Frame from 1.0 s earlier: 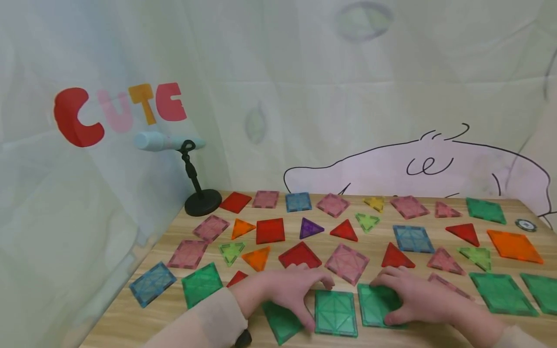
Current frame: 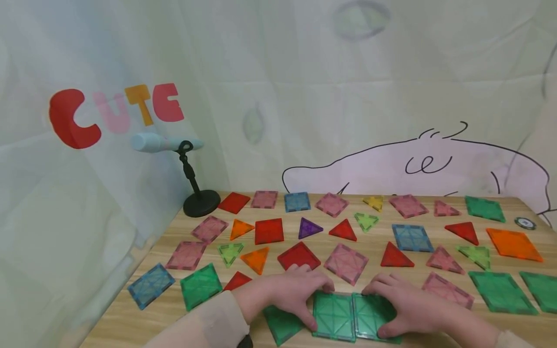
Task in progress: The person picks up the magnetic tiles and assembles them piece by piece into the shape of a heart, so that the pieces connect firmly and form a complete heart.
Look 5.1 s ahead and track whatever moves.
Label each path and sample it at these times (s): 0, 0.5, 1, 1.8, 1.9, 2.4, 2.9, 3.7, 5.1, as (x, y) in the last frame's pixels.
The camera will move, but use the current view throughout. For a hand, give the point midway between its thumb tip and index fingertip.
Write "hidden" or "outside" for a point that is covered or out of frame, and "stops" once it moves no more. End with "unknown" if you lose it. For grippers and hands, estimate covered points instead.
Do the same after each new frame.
pink square magnetic tile: (346, 264) (346, 264) (347, 264) (365, 281) (367, 280) (366, 280) (367, 280) (367, 285) (369, 286)
red square magnetic tile: (299, 257) (299, 257) (299, 257) (299, 257) (299, 257) (308, 262) (324, 272) (332, 284) (331, 283)
green square magnetic tile: (283, 325) (283, 325) (283, 325) (283, 325) (283, 325) (283, 325) (283, 325) (283, 325) (291, 313)
left hand: (316, 305) (315, 307) (314, 308) (312, 302) (309, 286) (300, 265) (316, 276) (318, 290) (286, 310)
right hand: (354, 310) (345, 282) (340, 266) (359, 281) (361, 278) (360, 278) (361, 279) (362, 284) (381, 258)

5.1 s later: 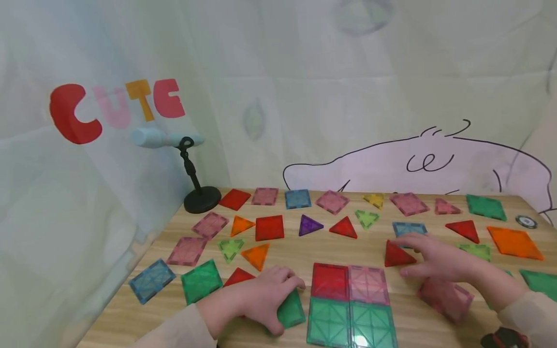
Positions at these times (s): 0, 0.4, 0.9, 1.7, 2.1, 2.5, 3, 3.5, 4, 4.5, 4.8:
green square magnetic tile: (292, 309) (292, 307) (306, 271) (309, 278) (310, 275) (309, 274) (308, 281) (308, 280) (305, 284) (304, 282) (300, 282)
blue square magnetic tile: (410, 229) (410, 229) (410, 229) (409, 234) (408, 233) (408, 233) (412, 224) (364, 234) (365, 251) (397, 276) (393, 278)
left hand: (286, 306) (292, 298) (301, 263) (302, 270) (303, 269) (303, 268) (301, 275) (302, 275) (297, 275) (294, 270) (288, 268)
right hand: (381, 255) (374, 254) (373, 250) (395, 235) (392, 235) (393, 236) (394, 223) (348, 223) (348, 241) (379, 266) (377, 268)

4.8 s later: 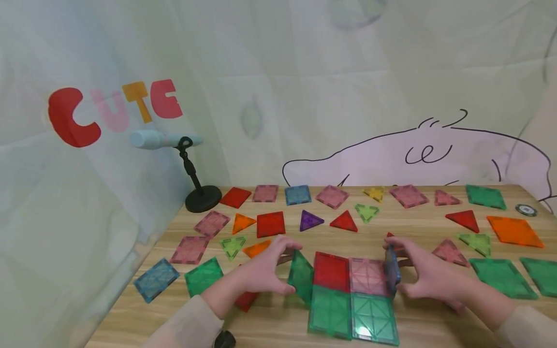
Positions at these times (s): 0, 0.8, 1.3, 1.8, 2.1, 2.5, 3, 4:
green square magnetic tile: (374, 318) (366, 319) (358, 324) (357, 322) (368, 316) stops
green square magnetic tile: (301, 276) (304, 276) (304, 267) (306, 264) stops
pink square magnetic tile: (455, 305) (455, 305) (455, 305) (455, 305) (455, 305) (455, 305) (432, 283) (401, 307)
left hand: (289, 264) (297, 268) (297, 260) (300, 254) stops
right hand: (378, 261) (344, 285) (325, 319) (326, 317) (340, 303) (403, 260) (407, 281) (389, 298)

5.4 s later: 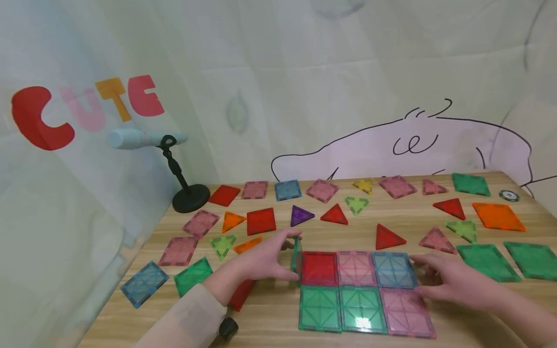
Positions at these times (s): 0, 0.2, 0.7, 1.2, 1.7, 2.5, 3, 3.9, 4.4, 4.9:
blue square magnetic tile: (394, 270) (392, 269) (382, 261) (374, 259) stops
pink square magnetic tile: (406, 312) (405, 312) (396, 306) (385, 303) stops
green square magnetic tile: (488, 262) (488, 262) (488, 262) (488, 262) (488, 262) (488, 262) (477, 260) (408, 264) (393, 252) (391, 248)
left hand: (290, 250) (290, 252) (289, 252) (289, 251) (290, 248) (310, 245) (302, 242) (299, 243) stops
right hand: (398, 267) (391, 266) (378, 258) (361, 262) (365, 259) (373, 255) (454, 262) (399, 252) (382, 239) (380, 232)

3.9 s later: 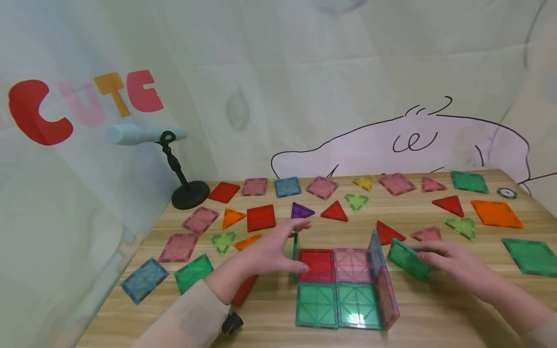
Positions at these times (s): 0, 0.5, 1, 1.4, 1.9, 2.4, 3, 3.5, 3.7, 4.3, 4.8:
green square magnetic tile: (409, 261) (394, 249) (392, 245) (391, 254) (389, 250) (373, 246) stops
left hand: (300, 240) (297, 239) (297, 239) (295, 238) (294, 239) (295, 239) (308, 238) (357, 263) (366, 263) (372, 264) (372, 266)
right hand: (399, 248) (382, 236) (380, 229) (383, 230) (377, 229) (361, 239) stops

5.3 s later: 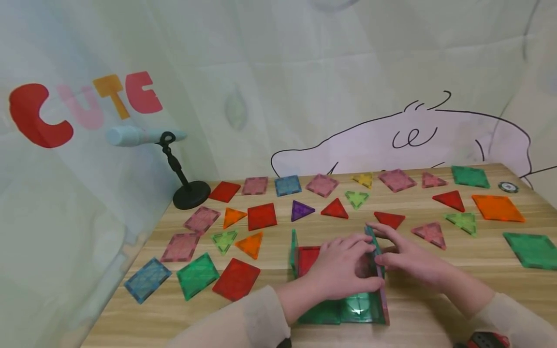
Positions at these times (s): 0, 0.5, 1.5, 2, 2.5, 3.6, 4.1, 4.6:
left hand: (369, 263) (364, 260) (355, 261) (353, 259) (356, 260) (367, 256) stops
right hand: (358, 238) (355, 237) (349, 243) (347, 244) (351, 242) (358, 236) (357, 229) (359, 229)

